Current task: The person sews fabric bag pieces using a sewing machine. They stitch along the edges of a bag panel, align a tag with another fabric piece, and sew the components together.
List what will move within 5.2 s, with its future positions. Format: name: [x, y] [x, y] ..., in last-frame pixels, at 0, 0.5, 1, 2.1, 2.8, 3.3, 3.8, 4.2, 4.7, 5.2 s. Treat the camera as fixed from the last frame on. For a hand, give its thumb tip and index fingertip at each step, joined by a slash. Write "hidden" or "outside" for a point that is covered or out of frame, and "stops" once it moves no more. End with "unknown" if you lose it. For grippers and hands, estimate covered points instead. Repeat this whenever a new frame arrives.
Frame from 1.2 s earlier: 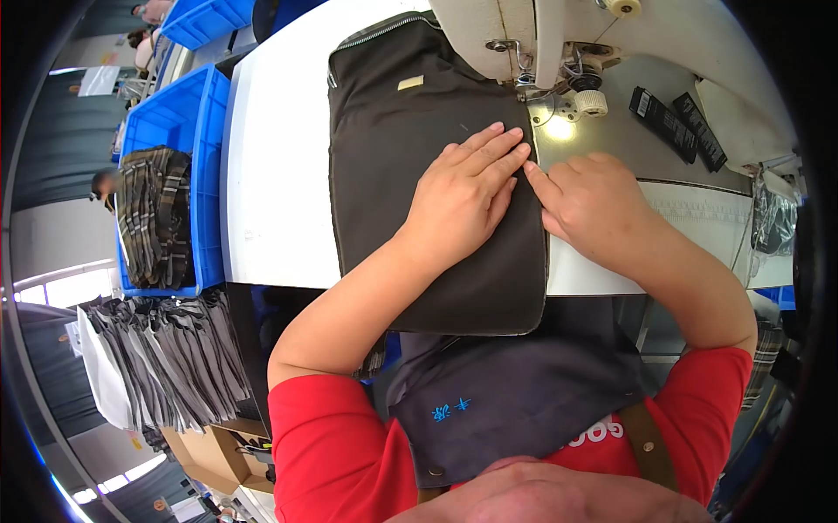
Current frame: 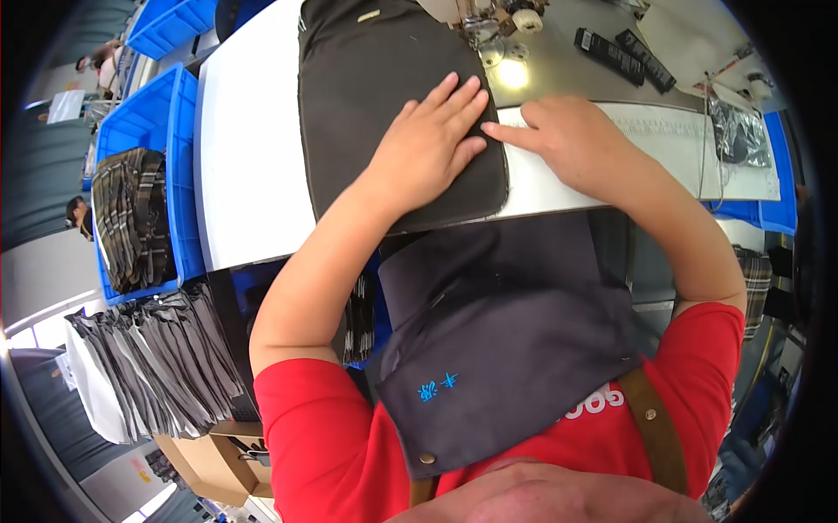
dark fabric bag panel: [397, 98] [398, 114] [395, 113] [395, 82] [387, 41] [380, 20] [388, 18] [384, 22] [361, 44] [349, 71]
left hand: [477, 141]/[483, 93] [477, 234]/[477, 189] [474, 186]/[484, 151] [483, 176]/[491, 129] [471, 116]/[478, 74] [463, 76]/[452, 47] [445, 90]/[466, 81] [433, 94]/[466, 78] [459, 99]/[469, 61] [481, 96]/[466, 51]
right hand: [535, 140]/[495, 125] [532, 218]/[515, 202] [513, 221]/[510, 207] [519, 227]/[513, 194] [507, 175]/[501, 131] [496, 126]/[491, 88] [509, 90]/[497, 76] [506, 94]/[488, 80] [510, 88]/[484, 65] [510, 90]/[489, 69]

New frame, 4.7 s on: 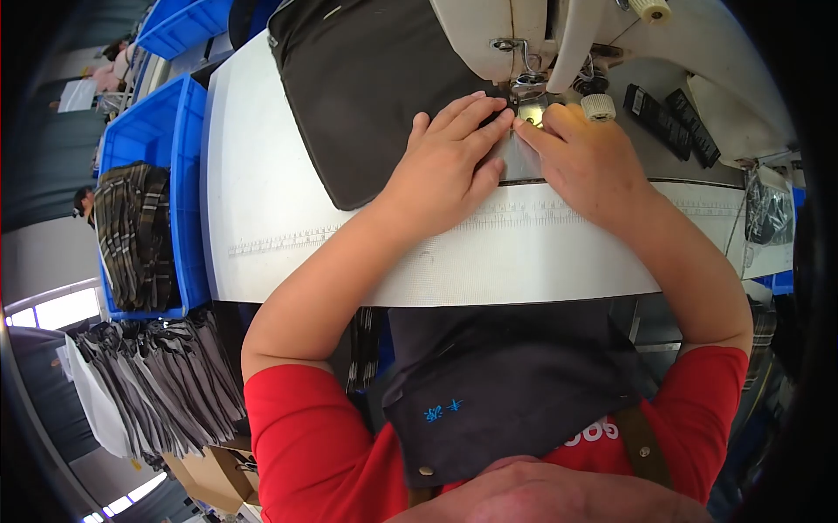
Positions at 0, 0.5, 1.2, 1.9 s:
dark fabric bag panel: [384, 85] [368, 119] [375, 195] [361, 185]
left hand: [492, 165]/[507, 118] [516, 163]/[505, 104] [510, 171]/[512, 127] [512, 149]/[504, 108]

